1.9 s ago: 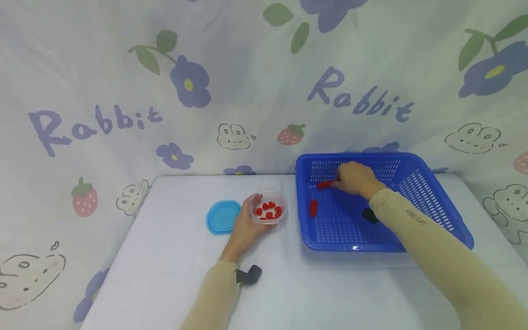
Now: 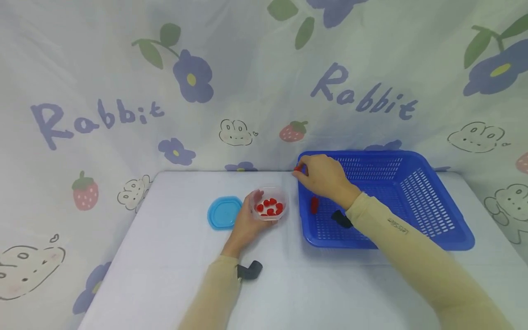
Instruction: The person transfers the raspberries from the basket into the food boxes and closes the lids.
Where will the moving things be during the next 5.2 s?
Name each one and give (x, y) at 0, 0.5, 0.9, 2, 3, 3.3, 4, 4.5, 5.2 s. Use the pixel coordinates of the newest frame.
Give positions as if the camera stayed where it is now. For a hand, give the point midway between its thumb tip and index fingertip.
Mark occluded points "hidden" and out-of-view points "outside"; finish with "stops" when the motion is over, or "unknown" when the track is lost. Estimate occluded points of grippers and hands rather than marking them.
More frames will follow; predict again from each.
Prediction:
red raspberry: (298, 169) (286, 181) (280, 187) (274, 197) (273, 201) stops
right hand: (288, 173) (276, 185) (270, 191) (266, 200) (266, 196) (267, 193) (286, 182) (301, 171) (317, 174)

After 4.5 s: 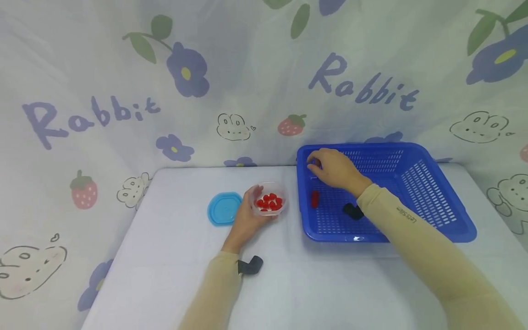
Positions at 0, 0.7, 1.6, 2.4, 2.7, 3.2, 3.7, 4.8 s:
red raspberry: hidden hidden hidden hidden hidden hidden (328, 168) (314, 169)
right hand: (300, 166) (317, 169) (330, 182) (329, 181) (328, 182) (326, 180) (320, 175) (302, 175)

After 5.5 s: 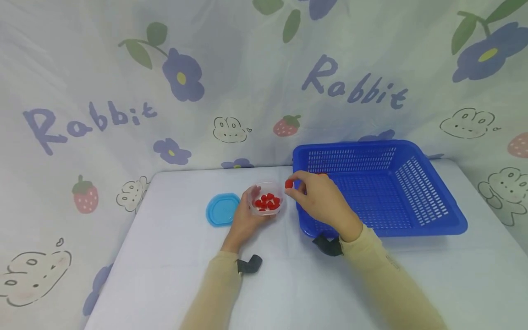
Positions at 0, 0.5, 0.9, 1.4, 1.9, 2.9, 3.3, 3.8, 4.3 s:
red raspberry: (289, 184) (271, 192) (264, 196) (260, 197) (261, 199) (262, 199) hidden hidden hidden
right hand: (279, 190) (261, 197) (252, 201) (249, 198) (251, 200) (249, 199) (242, 201) (259, 189) (278, 179)

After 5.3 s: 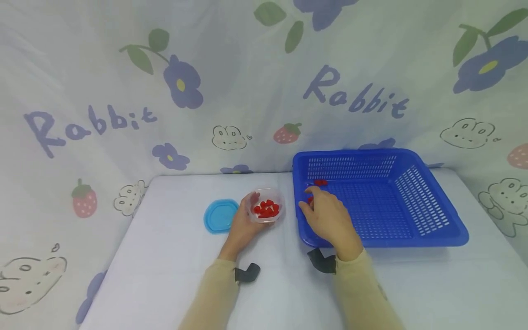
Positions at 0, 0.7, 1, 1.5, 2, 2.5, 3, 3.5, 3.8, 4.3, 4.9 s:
red raspberry: (311, 199) (311, 199) (311, 199) (311, 199) (311, 199) (311, 199) (311, 197) (311, 194) (311, 186) (311, 172) (302, 163)
right hand: (294, 198) (310, 179) (307, 180) (302, 188) (297, 194) (304, 199) (305, 199) (306, 197) (309, 190) (305, 176) (293, 168)

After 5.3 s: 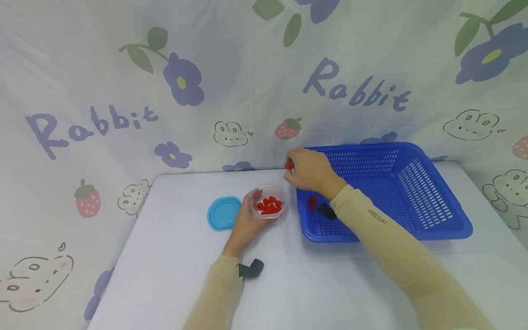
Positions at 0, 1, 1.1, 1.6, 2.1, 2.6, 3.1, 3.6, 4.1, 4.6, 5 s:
red raspberry: (289, 165) (268, 189) (268, 189) (271, 190) (271, 198) stops
right hand: (281, 170) (260, 193) (260, 192) (263, 193) (262, 190) (260, 184) (273, 173) (288, 168) (303, 165) (312, 167) (315, 174)

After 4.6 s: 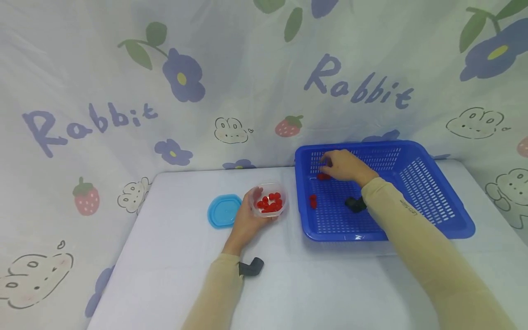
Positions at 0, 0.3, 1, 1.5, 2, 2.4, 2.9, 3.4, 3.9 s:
red raspberry: (327, 177) (327, 177) (327, 177) (326, 177) (326, 176) (327, 176) (327, 170) (326, 164) (321, 156)
right hand: (313, 166) (316, 173) (319, 179) (320, 181) (321, 181) (321, 181) (320, 175) (318, 167) (313, 159)

